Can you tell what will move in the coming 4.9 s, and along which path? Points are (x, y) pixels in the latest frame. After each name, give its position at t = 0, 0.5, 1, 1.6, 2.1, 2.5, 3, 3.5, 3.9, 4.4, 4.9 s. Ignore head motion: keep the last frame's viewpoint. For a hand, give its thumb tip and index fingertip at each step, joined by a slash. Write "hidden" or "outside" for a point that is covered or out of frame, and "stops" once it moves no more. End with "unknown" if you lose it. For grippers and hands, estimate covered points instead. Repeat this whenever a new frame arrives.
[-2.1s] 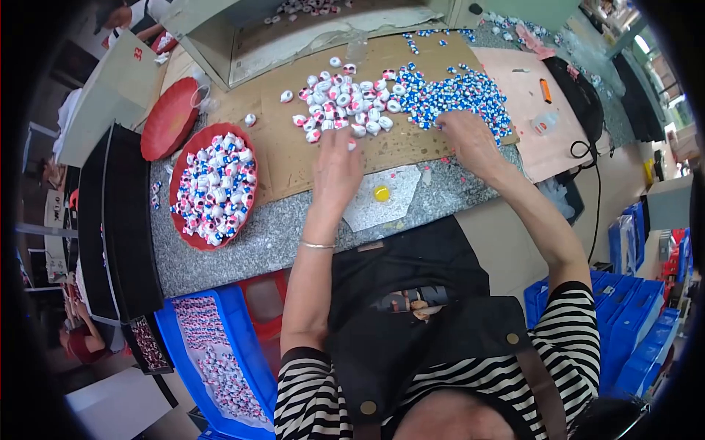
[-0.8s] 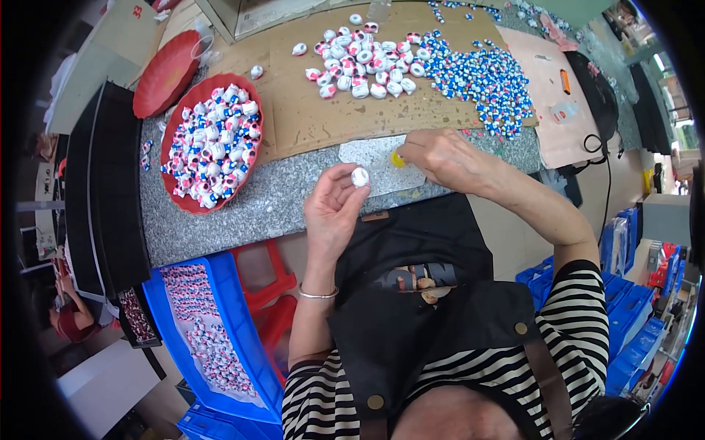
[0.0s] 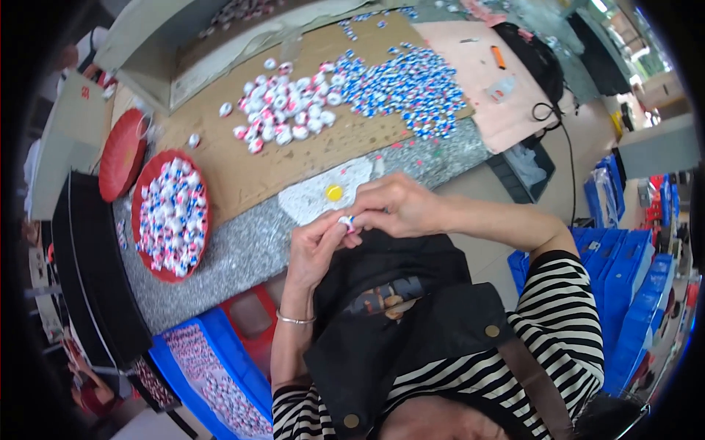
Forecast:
white and pink toy head: hidden hidden hidden (300, 219) (299, 220) (302, 224) (303, 217) (335, 211) (351, 219) hidden hidden
small blue toy body: hidden hidden hidden hidden (388, 143) (362, 168) (353, 184) (343, 203) (355, 214) hidden hidden
left hand: (346, 226)/(356, 211) (164, 221)/(147, 208) (293, 141)/(287, 129) (297, 229)/(292, 201) (306, 227)/(302, 206) (309, 235)/(296, 212) (312, 227)/(298, 208) (338, 218)/(330, 198) (349, 221)/(359, 207) (177, 218)/(162, 207) (271, 147)/(261, 139)
right hand: (359, 223)/(349, 216) (423, 139)/(420, 130) (414, 140)/(405, 134) (387, 138)/(378, 134) (394, 145)/(388, 140) (373, 168)/(367, 161) (355, 193)/(347, 186) (349, 207)/(341, 201) (363, 214)/(352, 206) (421, 129)/(416, 126) (375, 139)/(372, 132)

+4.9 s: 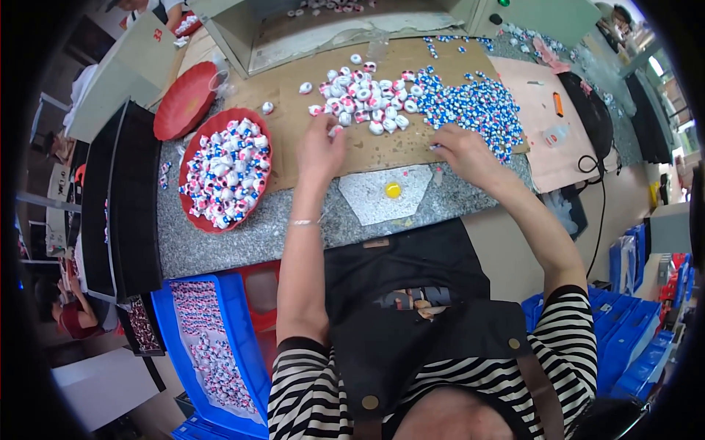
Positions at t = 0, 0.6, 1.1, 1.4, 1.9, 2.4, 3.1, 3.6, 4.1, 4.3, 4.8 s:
white and pink toy head: (335, 131) (337, 213) (363, 202) (392, 206) (379, 207) hidden hidden hidden hidden hidden hidden
small blue toy body: (432, 147) (414, 167) (397, 185) (400, 199) (391, 204) hidden hidden hidden hidden hidden hidden
white and pink toy head: hidden hidden hidden hidden hidden hidden (353, 196) (353, 214) (397, 208) (404, 216) (266, 181)
small blue toy body: hidden hidden hidden hidden hidden hidden (416, 179) (411, 189) (404, 199) (414, 213) (272, 172)
left hand: (344, 133)/(335, 124) (339, 224)/(333, 198) (368, 213)/(361, 193) (393, 217)/(389, 195) (375, 214)/(383, 201) (349, 147)/(347, 134) (356, 207)/(353, 186) (354, 225)/(350, 202) (396, 213)/(392, 198) (404, 222)/(412, 204) (270, 186)/(264, 167)
right hand: (440, 152)/(439, 146) (417, 195)/(408, 188) (414, 191)/(406, 183) (406, 209)/(398, 201) (413, 203)/(407, 197) (473, 137)/(468, 130) (425, 184)/(422, 177) (415, 196)/(405, 187) (411, 200)/(404, 200) (421, 216)/(411, 207) (458, 140)/(456, 129)

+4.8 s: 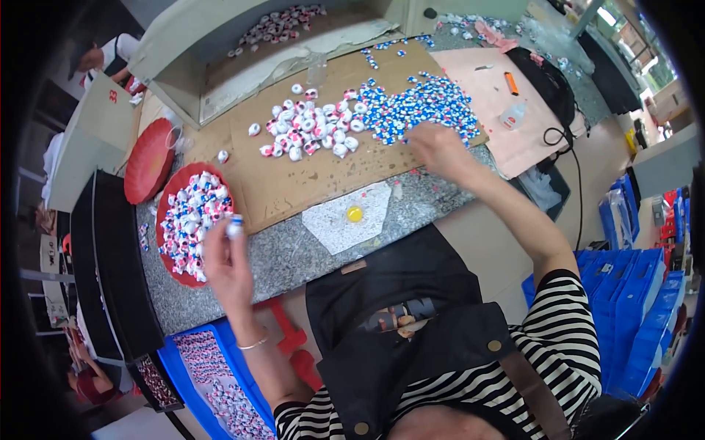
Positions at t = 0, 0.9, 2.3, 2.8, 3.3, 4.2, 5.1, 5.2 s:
white and pink toy head: hidden (314, 199) (362, 231) (288, 225) hidden hidden hidden hidden
small blue toy body: hidden hidden (367, 222) (296, 218) hidden hidden hidden hidden
white and pink toy head: hidden hidden hidden hidden hidden (294, 201) (351, 224) (356, 228)
small blue toy body: hidden hidden hidden hidden hidden (369, 206) (358, 215) (361, 220)
left hand: (238, 234)/(229, 218) (312, 205)/(306, 192) (361, 238)/(360, 218) (289, 231)/(288, 212) (189, 222)/(177, 211) (293, 206)/(287, 189) (351, 233)/(342, 217) (358, 236)/(350, 219)
right hand: (411, 148)/(407, 138) (397, 160)/(395, 154) (373, 228)/(365, 223) (379, 187)/(373, 179) (405, 149)/(404, 142) (377, 203)/(371, 198) (363, 219)/(358, 215) (365, 225)/(358, 220)

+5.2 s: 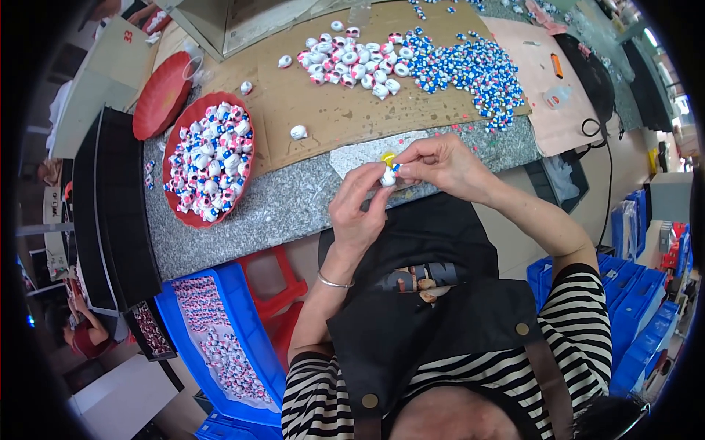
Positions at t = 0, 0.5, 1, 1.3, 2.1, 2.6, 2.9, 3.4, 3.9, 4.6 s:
white and pink toy head: (388, 177) (376, 186) hidden hidden hidden hidden hidden hidden hidden hidden
small blue toy body: (395, 168) (388, 182) hidden hidden hidden hidden hidden hidden hidden hidden
white and pink toy head: (298, 132) (298, 132) (298, 132) (298, 132) (364, 179) (348, 182) (355, 178) (391, 180) (281, 165) hidden
small blue toy body: hidden hidden hidden hidden (437, 106) (411, 136) (392, 157) (399, 173) (287, 157) hidden
left hand: (388, 186)/(383, 167) (373, 191)/(384, 176) (205, 172)/(207, 155) (209, 156)/(197, 142) (357, 186)/(364, 165) (357, 195)/(347, 169) (364, 191)/(354, 169) (390, 190)/(396, 171) (282, 171)/(282, 157) (266, 88)/(264, 81)
right hand: (400, 175)/(392, 169) (398, 188)/(392, 181) (440, 99)/(432, 90) (446, 102)/(437, 93) (442, 112)/(439, 106) (409, 162)/(393, 155) (409, 163)/(395, 156) (405, 176)/(397, 172) (421, 114)/(414, 104) (452, 113)/(443, 105)

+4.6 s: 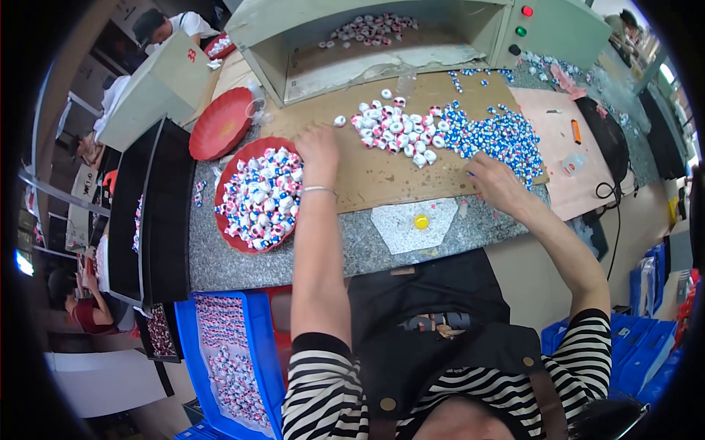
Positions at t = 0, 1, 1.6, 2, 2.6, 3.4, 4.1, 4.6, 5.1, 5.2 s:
white and pink toy head: hidden (392, 199) (382, 239) (393, 233) (421, 249) hidden hidden hidden hidden hidden
small blue toy body: hidden (469, 175) (444, 197) (422, 216) (428, 245) hidden hidden hidden hidden hidden
white and pink toy head: (339, 121) (339, 121) (339, 121) (339, 121) (339, 121) (339, 121) (389, 224) (386, 237) (409, 234) (418, 237)
left hand: (319, 139)/(318, 132) (391, 195)/(393, 179) (387, 247)/(383, 228) (399, 244)/(391, 226) (418, 249)/(430, 243) (337, 136)/(337, 123) (388, 232)/(387, 211) (391, 248)/(386, 227) (412, 243)/(407, 224) (418, 246)/(416, 226)
right hand: (478, 180)/(471, 173) (473, 180)/(469, 174) (437, 225)/(427, 216) (433, 220)/(425, 214) (434, 246)/(425, 240) (482, 172)/(478, 168) (480, 167)/(477, 163) (438, 225)/(425, 218) (430, 227)/(425, 223) (431, 233)/(425, 229)

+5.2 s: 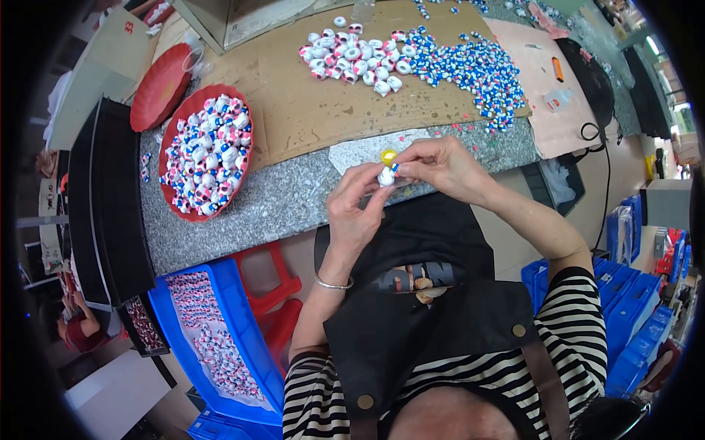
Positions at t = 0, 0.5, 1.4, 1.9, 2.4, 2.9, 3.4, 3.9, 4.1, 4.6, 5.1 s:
small blue toy body: (394, 168) (397, 185) hidden hidden hidden hidden hidden hidden hidden hidden hidden
white and pink toy head: hidden hidden hidden (345, 141) (344, 163) (347, 175) (392, 177) (288, 158) (208, 139) hidden hidden
small blue toy body: hidden hidden hidden hidden (430, 123) (417, 143) (401, 170) (297, 149) hidden hidden hidden
white and pink toy head: hidden hidden hidden hidden hidden hidden hidden hidden hidden (336, 73) (335, 178)
left hand: (388, 188)/(382, 164) (388, 187)/(400, 179) (313, 79)/(310, 70) (335, 146)/(342, 124) (343, 176)/(343, 150) (354, 188)/(343, 165) (389, 187)/(390, 163) (294, 165)/(292, 147) (219, 144)/(202, 122) (341, 79)/(334, 67) (332, 183)/(336, 160)
right hand: (402, 171)/(395, 168) (405, 188)/(396, 179) (449, 103)/(442, 95) (442, 91)/(439, 84) (436, 126)/(431, 119) (410, 163)/(407, 158) (406, 174)/(400, 170) (423, 126)/(418, 119) (439, 80)/(439, 74) (445, 107)/(445, 105) (420, 148)/(415, 141)

